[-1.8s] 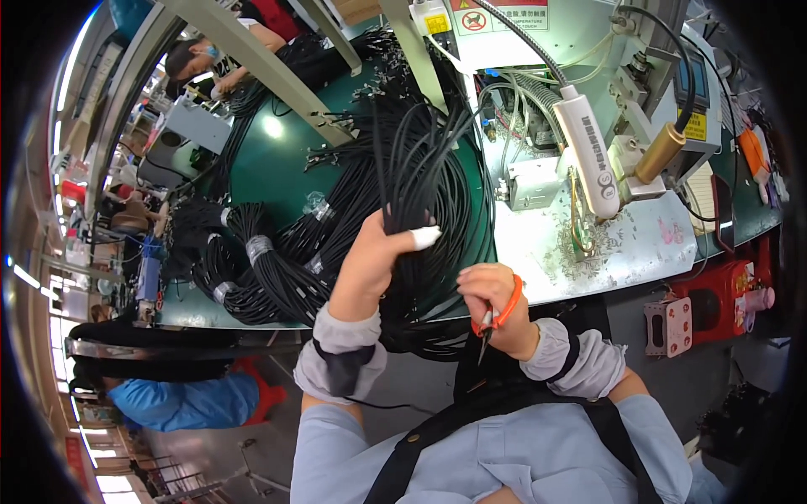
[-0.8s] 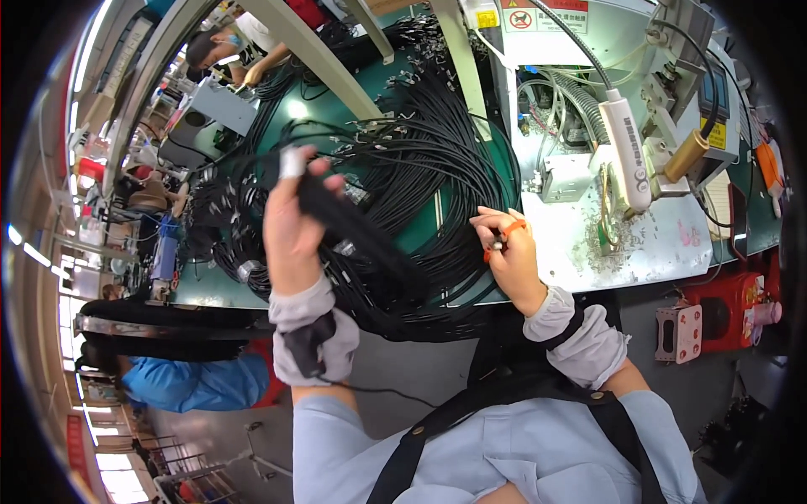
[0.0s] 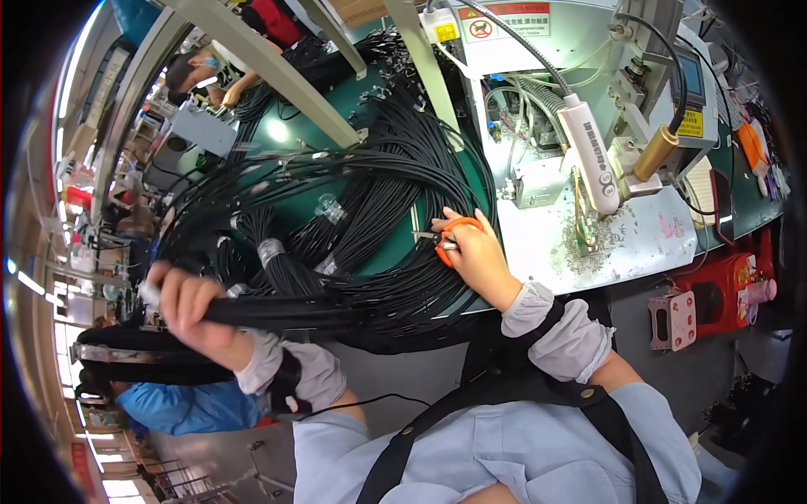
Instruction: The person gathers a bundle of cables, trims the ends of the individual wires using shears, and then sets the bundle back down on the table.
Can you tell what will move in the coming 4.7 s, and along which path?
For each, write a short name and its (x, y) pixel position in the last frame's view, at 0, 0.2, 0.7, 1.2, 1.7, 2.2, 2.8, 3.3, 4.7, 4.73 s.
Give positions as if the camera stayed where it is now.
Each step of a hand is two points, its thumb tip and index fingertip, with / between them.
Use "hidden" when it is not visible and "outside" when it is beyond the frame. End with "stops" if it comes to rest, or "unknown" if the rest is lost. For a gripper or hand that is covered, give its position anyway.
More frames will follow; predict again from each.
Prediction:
orange-handled shears: (449, 239) (451, 235) (384, 334) (437, 348) (507, 348) (536, 353) (565, 356) (548, 342) (583, 381) (599, 387)
bundle of black cables with metal connectors: (240, 311) (232, 339) (311, 342) (266, 307) (441, 327) (465, 355) (441, 355) (496, 329) (570, 311) (569, 311)
left hand: (156, 285)/(150, 274) (167, 341)/(160, 332) (278, 325)/(285, 302) (223, 277)/(229, 260) (484, 350)/(477, 318) (510, 354)/(515, 333) (477, 339)/(477, 314) (538, 334)/(543, 324) (562, 335)/(563, 317) (562, 337)/(564, 319)
right hand: (449, 246)/(443, 239) (456, 239)/(451, 233) (361, 343)/(354, 318) (425, 369)/(429, 349) (487, 358)/(485, 336) (512, 354)/(510, 354) (534, 353)/(522, 352) (533, 354)/(535, 354) (578, 377)/(575, 364) (591, 377)/(589, 360)

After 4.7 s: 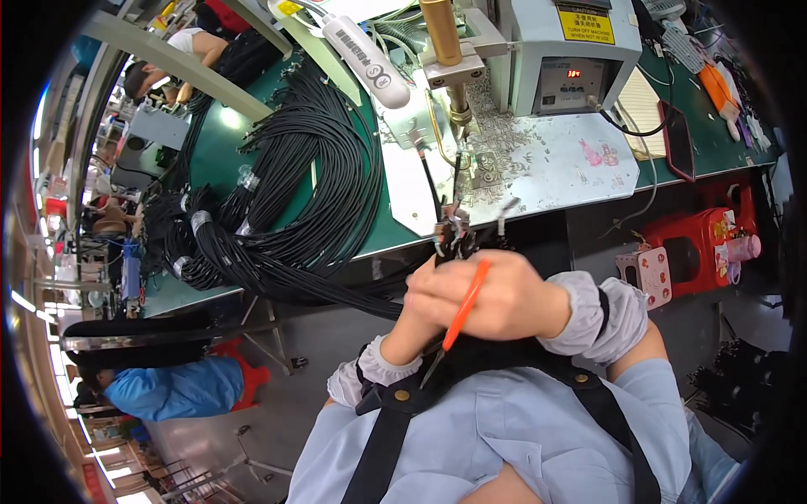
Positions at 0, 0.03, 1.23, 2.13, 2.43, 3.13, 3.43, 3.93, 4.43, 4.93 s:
orange-handled shears: (458, 321) (473, 328) (505, 259) (493, 215) (480, 248) (495, 267) (485, 275) (494, 254) (490, 254) (485, 163)
bundle of black cables with metal connectors: (451, 246) (446, 244) (437, 249) (451, 285) (414, 222) (413, 234) (416, 242) (403, 243) (402, 208) (418, 176)
left hand: (461, 277)/(462, 258) (461, 279)/(463, 259) (465, 255)/(468, 245) (455, 269)/(465, 244) (445, 235)/(444, 230) (442, 248)/(447, 242) (451, 257)/(449, 243) (446, 253)/(436, 238) (437, 219)/(434, 208) (446, 172)/(445, 172)
right hand: (456, 318)/(437, 298) (465, 315)/(447, 291) (465, 266)/(454, 215) (471, 226)/(485, 260) (460, 233)/(462, 230) (480, 249)/(466, 222) (480, 253)/(470, 236) (472, 258)/(480, 249) (472, 254)/(488, 262) (476, 166)/(479, 174)

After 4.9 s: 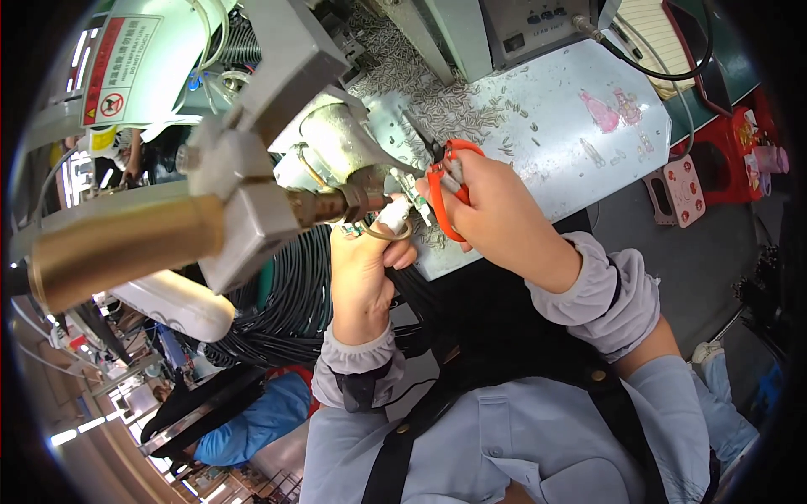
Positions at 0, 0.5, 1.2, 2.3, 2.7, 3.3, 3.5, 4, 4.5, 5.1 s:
orange-handled shears: (444, 174) (444, 177) (471, 268) (477, 329) (483, 286) (468, 294) (487, 269) (444, 174) (445, 175) (474, 251)
bundle of black cables with metal connectors: (359, 229) (369, 235) (395, 303) (376, 296) (383, 313) (363, 310) (356, 251) (358, 227) (371, 234) (407, 298)
left hand: (393, 210)/(394, 202) (393, 216)/(394, 206) (436, 313)/(435, 289) (425, 305)/(417, 290) (431, 303)/(419, 290) (413, 294)/(400, 278) (401, 251)/(402, 236) (390, 211)/(397, 200) (389, 215)/(393, 210) (440, 294)/(444, 278)
right hand: (432, 187)/(440, 191) (429, 188)/(441, 193) (435, 284)/(443, 279) (463, 302)/(448, 288) (454, 290)/(449, 279) (453, 310)/(475, 288) (456, 280)/(479, 275) (432, 186)/(432, 188) (435, 189)/(432, 191) (438, 277)/(444, 280)

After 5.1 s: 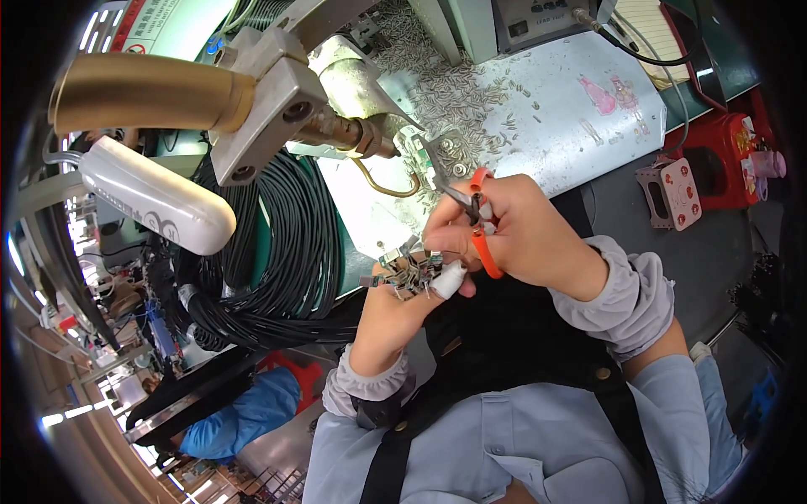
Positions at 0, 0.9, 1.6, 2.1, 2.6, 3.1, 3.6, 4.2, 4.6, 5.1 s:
orange-handled shears: (479, 217) (492, 223) (494, 257) (475, 279) (492, 248) (449, 146) (449, 152) (506, 226) (487, 237) (476, 297)
bundle of black cables with metal connectors: (409, 270) (412, 316) (391, 303) (364, 291) (355, 206) (360, 197) (368, 205) (363, 270) (402, 278) (378, 263)
left hand: (443, 266)/(447, 251) (439, 280)/(439, 272) (439, 272)/(426, 259) (425, 276)/(413, 262) (404, 208)/(401, 192) (397, 180)/(397, 171) (396, 186)/(396, 176) (422, 268)/(413, 236) (455, 286)/(440, 251) (425, 283)/(417, 261)
right hand: (444, 242)/(448, 246) (457, 256)/(469, 275) (460, 265)/(458, 250) (457, 301)/(487, 277) (454, 254)/(470, 257) (436, 160)/(442, 166) (434, 163)/(439, 168) (458, 225)/(469, 222) (451, 265)/(467, 258) (454, 272)/(458, 268)

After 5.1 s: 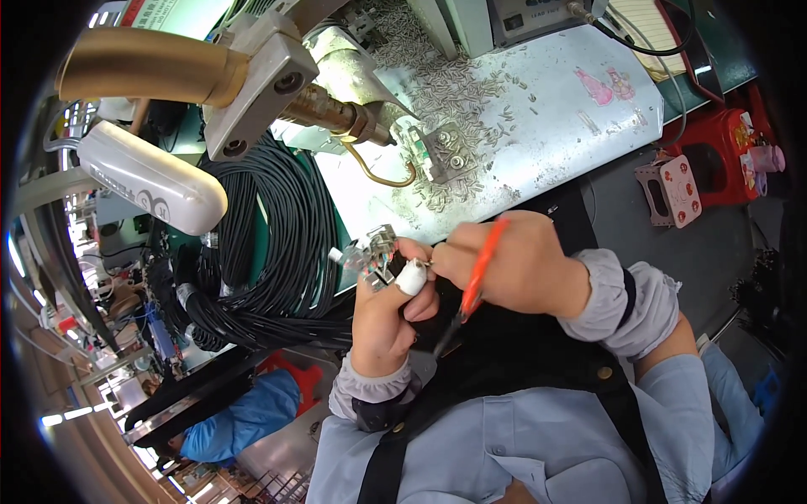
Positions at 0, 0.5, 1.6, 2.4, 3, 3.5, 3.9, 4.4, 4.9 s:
orange-handled shears: (473, 290) (489, 286) (499, 260) (476, 275) (477, 151) (441, 146) (446, 148) (475, 229) (473, 220)
bundle of black cables with metal connectors: (373, 257) (366, 266) (406, 306) (373, 289) (347, 182) (369, 198) (356, 193) (395, 270) (379, 275)
left hand: (421, 277)/(413, 255) (427, 273)/(418, 252) (437, 279)/(426, 262) (426, 274)/(418, 259) (396, 176)/(399, 166) (391, 179)/(390, 173) (392, 188)/(396, 174) (439, 267)/(436, 243) (426, 262)/(412, 248)
right hand: (451, 265)/(454, 261) (466, 260)/(449, 243) (464, 259)/(460, 251) (457, 299)/(484, 271) (445, 163)/(457, 171) (427, 156)/(437, 155) (430, 160)/(436, 159) (443, 237)/(448, 233) (433, 249)/(445, 274)

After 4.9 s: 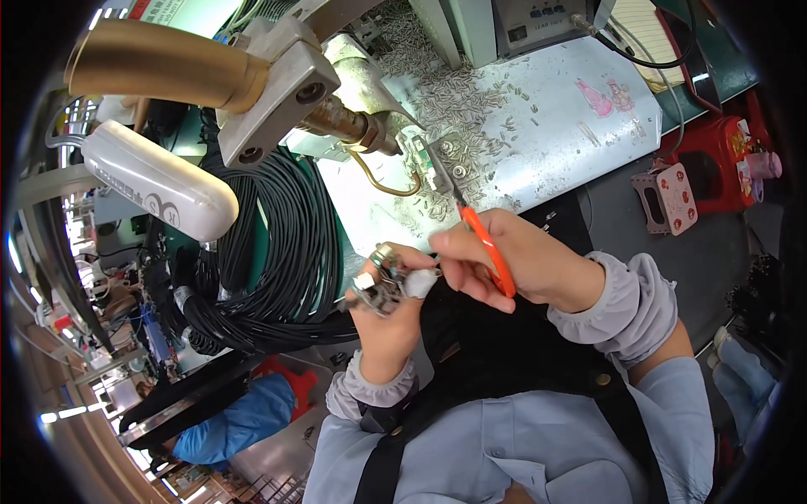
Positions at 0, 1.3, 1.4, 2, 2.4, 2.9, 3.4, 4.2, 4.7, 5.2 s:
orange-handled shears: (477, 229) (473, 267) (478, 264) (444, 151) (441, 152) (502, 214) (488, 232) (475, 280) (480, 279) (498, 245)
bundle of black cables with metal connectors: (382, 282) (358, 253) (355, 242) (364, 197) (360, 197) (369, 262) (383, 295) (395, 299) (363, 289) (356, 212)
left hand: (428, 270)/(415, 256) (409, 251)/(407, 240) (407, 241)/(405, 230) (397, 183)/(394, 176) (398, 187)/(398, 176) (426, 257)/(426, 231) (432, 275)/(421, 259) (433, 278)/(422, 262) (420, 282)/(401, 267) (402, 217)/(402, 205)
right hand: (437, 257)/(448, 283) (457, 275)/(481, 269) (458, 272)/(482, 267) (430, 160)/(446, 170) (430, 163)/(443, 171) (474, 200)/(481, 199) (458, 249)/(471, 265) (468, 266)/(448, 255) (456, 300)/(477, 271) (463, 248)/(484, 250)

